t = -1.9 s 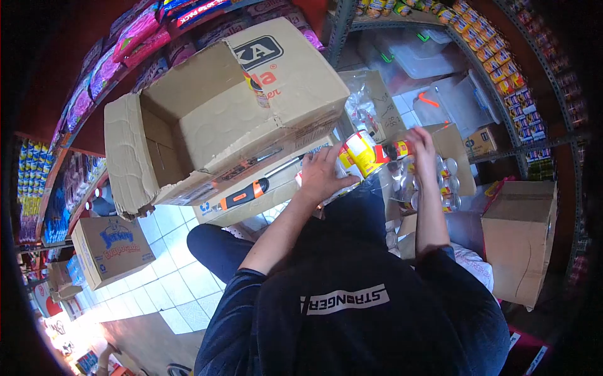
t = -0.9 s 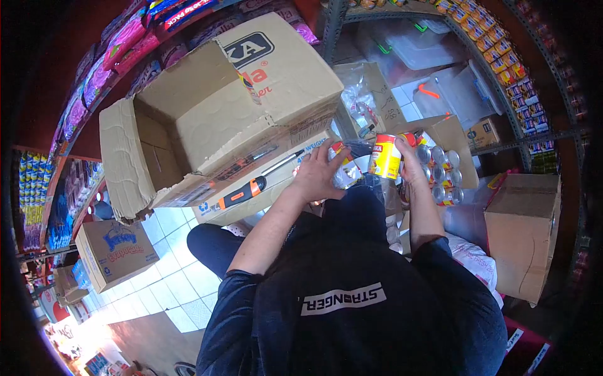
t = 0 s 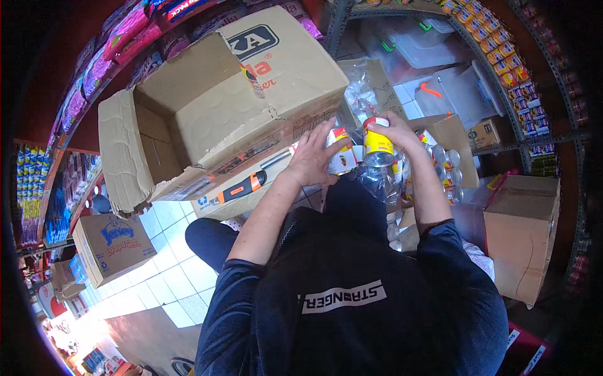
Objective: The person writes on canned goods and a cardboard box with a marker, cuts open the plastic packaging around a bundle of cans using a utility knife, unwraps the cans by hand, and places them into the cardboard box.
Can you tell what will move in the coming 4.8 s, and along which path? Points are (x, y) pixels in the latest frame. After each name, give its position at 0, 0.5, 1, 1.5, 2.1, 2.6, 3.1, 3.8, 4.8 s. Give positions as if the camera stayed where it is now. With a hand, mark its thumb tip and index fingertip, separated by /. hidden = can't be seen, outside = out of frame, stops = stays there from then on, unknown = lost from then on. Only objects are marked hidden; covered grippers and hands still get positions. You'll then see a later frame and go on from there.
yellow and red milk can: (378, 142) (379, 142) (386, 145) (385, 147) (389, 153) (392, 159) (396, 162) (407, 153) (420, 146)
clear plastic wrap with white strip: (358, 153) (359, 153) (363, 153) (364, 152) (367, 153) (367, 153) (368, 153) (371, 152) (376, 150)
right hand: (370, 125)/(378, 118) (366, 145)/(384, 111) (380, 147)/(388, 119) (376, 152)/(396, 129) (391, 154)/(398, 139) (405, 162)/(394, 157) (411, 165)/(397, 160) (424, 158)/(407, 150) (437, 153)/(420, 140)

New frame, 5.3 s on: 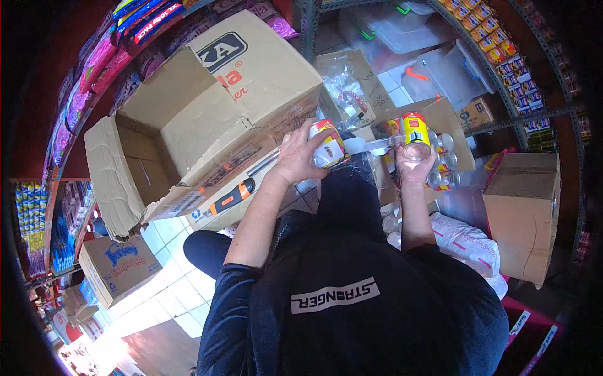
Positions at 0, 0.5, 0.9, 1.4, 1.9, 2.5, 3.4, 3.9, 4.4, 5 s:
yellow and red milk can: (416, 136) (421, 134) (425, 130) (432, 127) (434, 123) (429, 128) (397, 135) (412, 131) (408, 135) (410, 141)
clear plastic wrap with white strip: (366, 146) (367, 144) (367, 143) (369, 143) (369, 142) (391, 144) (370, 149) (387, 147) stops
left hand: (321, 173)/(331, 131) (322, 173)/(330, 131) (322, 172)/(329, 128) (322, 172)/(327, 128) (321, 172)/(329, 128) (402, 133)/(382, 96) (400, 115)/(383, 103) (376, 148)/(370, 152) (370, 143)/(363, 152) (368, 141)/(360, 154)
right hand: (436, 143)/(415, 129) (438, 143)/(415, 128) (443, 140)/(421, 122) (452, 137)/(429, 115) (454, 136)/(428, 110) (454, 139)/(424, 112) (392, 146)/(404, 110) (414, 133)/(417, 118) (415, 135)/(412, 124) (422, 140)/(408, 134)

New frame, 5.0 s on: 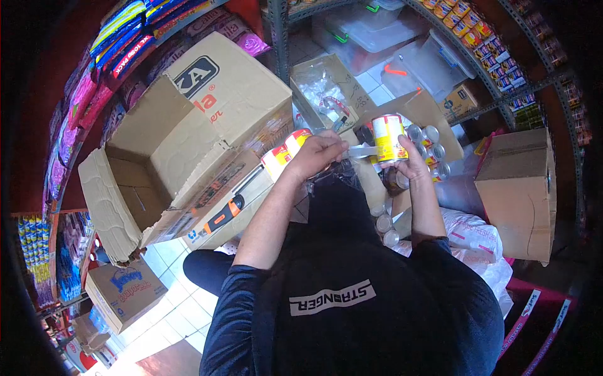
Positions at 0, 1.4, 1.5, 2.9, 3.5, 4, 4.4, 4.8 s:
yellow and red milk can: (390, 139) (299, 124) (269, 85) (217, 60) stops
yellow and red milk can: (277, 162) (277, 162) (277, 162) (274, 166) (268, 167) (283, 161) (295, 160) (283, 157)
clear plastic wrap with white strip: (361, 151) (328, 155) (324, 156) (324, 156) (335, 142) (343, 159) (243, 167) (290, 141)
left hand: (344, 146)/(338, 160) (274, 147)/(231, 95) (214, 152)/(185, 126) (314, 181)/(294, 142) (283, 154)/(296, 146) (238, 160)/(267, 145) (266, 158)/(281, 137) (308, 180)/(279, 137)
right hand: (401, 137)/(387, 133) (304, 153)/(293, 83) (266, 111)/(262, 53) (345, 151)/(341, 137) (316, 177)/(317, 148) (301, 164)/(297, 141) (290, 177)/(291, 154) (307, 143)/(298, 153)

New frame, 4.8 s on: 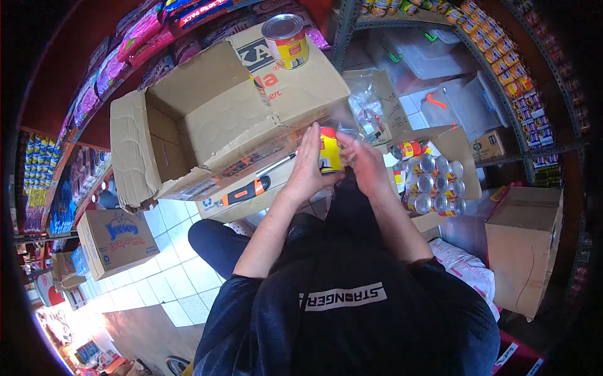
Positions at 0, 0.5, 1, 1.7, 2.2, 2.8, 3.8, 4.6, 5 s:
yellow and red milk can: (326, 150) (313, 155) (309, 162) (295, 172) (296, 172) (297, 178) (297, 175) (300, 171) (304, 165)
yellow and red milk can: hidden hidden hidden hidden (309, 161) (309, 161) (309, 161) (309, 161) (324, 149)
clear plastic wrap with white strip: (347, 134) (334, 132) (334, 143) (348, 148) (345, 159) (341, 172) (350, 153) (354, 161) (362, 156)
left hand: (344, 178)/(328, 130) (328, 178)/(312, 144) (321, 186)/(303, 143) (302, 194)/(287, 158) (300, 195)/(288, 160) (313, 196)/(303, 156) (312, 197)/(301, 155) (311, 190)/(285, 154) (286, 162)/(287, 149)
right hand: (355, 143)/(343, 150) (366, 126)/(348, 138) (374, 133)/(354, 138) (373, 159)/(365, 157) (366, 164)/(358, 163) (350, 199)/(342, 195) (411, 152)/(407, 150) (414, 154)/(413, 147) (334, 188)/(330, 154)

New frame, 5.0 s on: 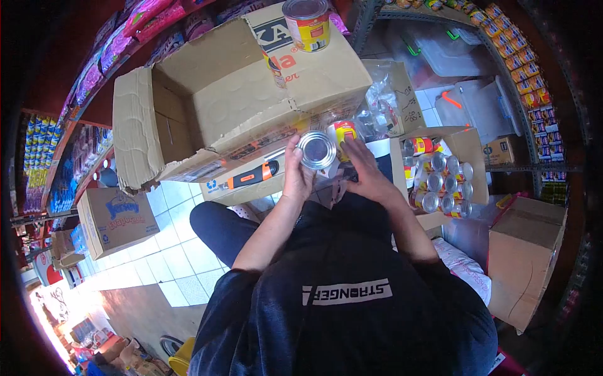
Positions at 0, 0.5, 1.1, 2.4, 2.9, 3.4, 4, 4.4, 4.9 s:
yellow and red milk can: (318, 153) (300, 149) (321, 156) (301, 156) (298, 154) (303, 155) stops
left hand: (298, 149)/(299, 134) (276, 147)/(296, 136) (326, 174)/(302, 137) (296, 149)/(278, 136) (300, 148)/(279, 135) (296, 148)/(281, 137) stops
right hand: (346, 179)/(345, 144) (348, 174)/(338, 147) (345, 152)/(334, 151) (429, 108)/(438, 99) (317, 166)/(322, 161) (328, 160)/(332, 158) (345, 149)/(346, 148) (349, 145)/(348, 146) (352, 135)/(345, 133)

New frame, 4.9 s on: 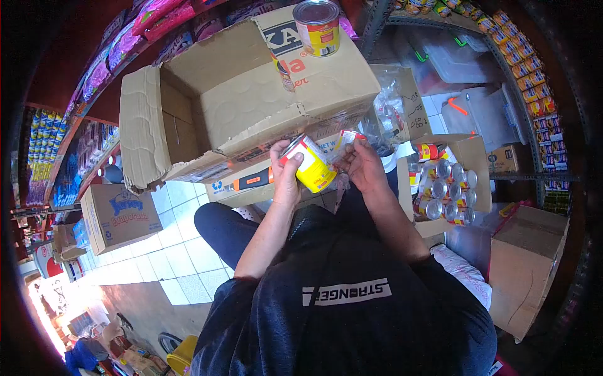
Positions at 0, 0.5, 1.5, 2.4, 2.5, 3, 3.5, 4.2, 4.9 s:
yellow and red milk can: (309, 164) (304, 169) (300, 119) (320, 65) stops
clear plastic wrap with white strip: (389, 160) (389, 160) (405, 173) (405, 171) (406, 171) (411, 170) (409, 167) (404, 167) (400, 174)
left hand: (300, 155)/(289, 143) (292, 164)/(286, 143) (307, 125)/(270, 84) (334, 228)/(278, 147) outside outside unknown
right hand: (359, 141)/(352, 139) (384, 130)/(384, 125) (347, 166)/(352, 144) (350, 176)/(355, 149) stops

